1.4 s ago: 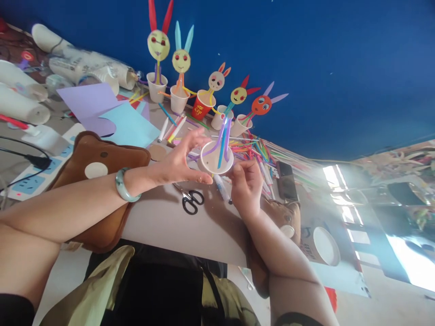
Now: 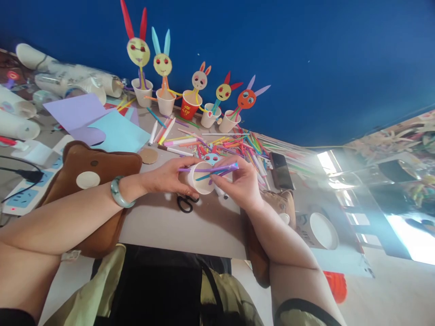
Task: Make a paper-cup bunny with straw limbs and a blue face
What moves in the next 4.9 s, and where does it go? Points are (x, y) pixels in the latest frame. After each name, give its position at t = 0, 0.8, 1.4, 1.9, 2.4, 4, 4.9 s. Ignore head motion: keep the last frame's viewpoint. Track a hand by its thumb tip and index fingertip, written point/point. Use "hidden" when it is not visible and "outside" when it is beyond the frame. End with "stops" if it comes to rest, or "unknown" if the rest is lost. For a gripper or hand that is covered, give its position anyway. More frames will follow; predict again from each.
white paper cup with purple and blue straws: (200, 177) (203, 178) (199, 162) (197, 160) (195, 168) (193, 169) (190, 178)
left hand: (200, 198)/(210, 165) (202, 201)/(211, 171) (202, 176)/(207, 158) (198, 167)/(201, 162) (186, 145)/(188, 162) (195, 188)/(199, 163) (181, 205)/(191, 183)
right hand: (211, 174)/(217, 171) (209, 176)/(218, 172) (209, 170)/(210, 171) (210, 174)/(208, 169) (212, 170)/(212, 168) (205, 175)/(205, 178) (205, 183)/(206, 186)

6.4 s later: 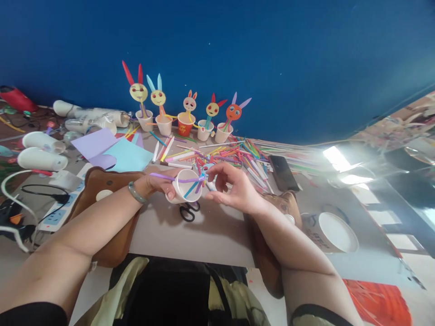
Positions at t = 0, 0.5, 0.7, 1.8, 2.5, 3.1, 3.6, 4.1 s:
white paper cup with purple and blue straws: (187, 186) (192, 191) (193, 196) (193, 195) (191, 191) (191, 193) (189, 196) (199, 185)
right hand: (203, 196)/(207, 177) (203, 191)/(207, 184) (203, 190)/(211, 186) (194, 183)/(205, 184) (199, 186)/(202, 186) (201, 185)/(202, 190) (199, 185)/(204, 186) (204, 186)/(208, 187)

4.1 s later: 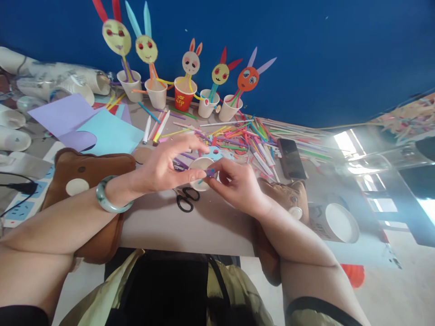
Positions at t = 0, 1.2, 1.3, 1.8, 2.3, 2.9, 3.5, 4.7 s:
white paper cup with purple and blue straws: (201, 175) (208, 174) (208, 175) (211, 178) (213, 179) (213, 180) (207, 168) (208, 160)
left hand: (205, 174)/(207, 151) (204, 190)/(209, 168) (204, 190)/(210, 169) (206, 191)/(211, 170) (206, 194)/(214, 171) (206, 195)/(213, 172) (204, 187)/(205, 167) (196, 140)/(198, 148)
right hand: (208, 176)/(212, 178) (218, 173)/(222, 177) (218, 174)/(221, 177) (217, 176)/(213, 178) (220, 179)/(215, 178) (221, 180)/(211, 182) (211, 171)/(215, 159) (202, 168)/(207, 147)

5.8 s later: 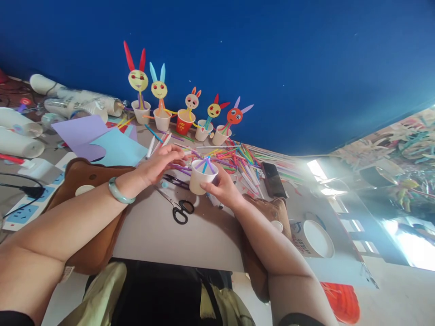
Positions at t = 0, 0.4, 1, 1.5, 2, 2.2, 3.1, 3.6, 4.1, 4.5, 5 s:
white paper cup with purple and blue straws: (202, 177) (193, 182) (188, 183) (189, 184) (193, 185) (203, 169) (200, 175) (201, 181) (198, 183) (198, 181) (189, 191)
left hand: (188, 154)/(185, 154) (194, 193)/(203, 168) (191, 183)/(195, 170) (194, 185)/(196, 173) (197, 177)/(200, 167) (182, 144)/(189, 151) (187, 157)/(189, 159) (195, 164)/(187, 168) (195, 164)/(194, 173) (193, 160)/(189, 172) (199, 171)/(190, 179)
right hand: (199, 183)/(201, 168) (189, 193)/(190, 175) (200, 179)/(203, 176) (201, 175)/(205, 174) (207, 173)/(203, 170) (217, 164)/(216, 163) (214, 169)/(213, 167) (213, 170)/(210, 166) (209, 174)/(212, 170) (216, 168)/(209, 165) (203, 175)/(199, 184)

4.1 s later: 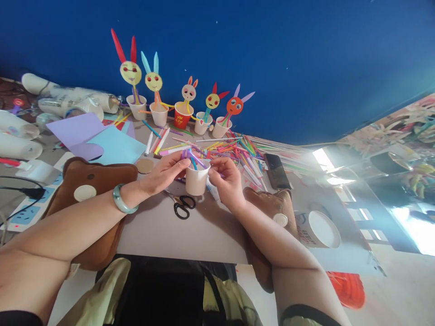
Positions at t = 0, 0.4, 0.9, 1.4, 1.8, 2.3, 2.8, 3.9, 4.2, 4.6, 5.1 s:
white paper cup with purple and blue straws: (197, 177) (198, 176) (189, 186) (186, 190) (192, 185) (197, 178) (195, 178) (186, 183) (186, 181) (186, 179) (196, 169)
left hand: (193, 158)/(193, 167) (191, 154)/(188, 167) (198, 166)/(189, 174) (197, 175)/(187, 177) (195, 165)/(189, 173) (191, 162)/(193, 160) (191, 158)/(188, 161) (189, 165)/(186, 169) (191, 166)/(189, 170) (190, 161)/(190, 165) (149, 116)/(180, 123)
right hand: (208, 168)/(212, 164) (215, 162)/(209, 159) (203, 169)/(199, 179) (196, 174)/(200, 183) (201, 168)/(204, 172) (195, 180)/(206, 155) (195, 182)/(218, 145) (190, 186)/(192, 178) (188, 187)/(190, 174) (188, 186)/(192, 170) (200, 172)/(204, 157)

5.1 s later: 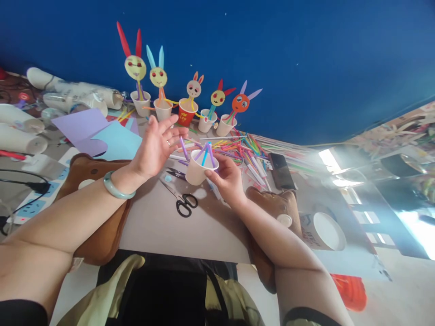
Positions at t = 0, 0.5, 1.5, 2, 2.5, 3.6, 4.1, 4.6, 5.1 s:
white paper cup with purple and blue straws: (200, 168) (198, 166) (191, 167) (196, 168) (198, 175) (195, 167) (192, 175) (192, 184) (187, 174)
left hand: (155, 111)/(185, 120) (204, 179)/(206, 157) (198, 171)/(200, 160) (203, 174)/(206, 163) (202, 183)/(209, 170) (200, 175)/(204, 161) (191, 173)/(203, 159) (188, 182)/(206, 174) (183, 174)/(203, 164)
right hand: (205, 171)/(208, 156) (203, 174)/(204, 155) (207, 168)/(209, 166) (218, 161)/(220, 161) (217, 163)/(220, 161) (214, 165)/(219, 166) (212, 168)/(217, 169) (215, 167)/(219, 168) (210, 171)/(213, 166)

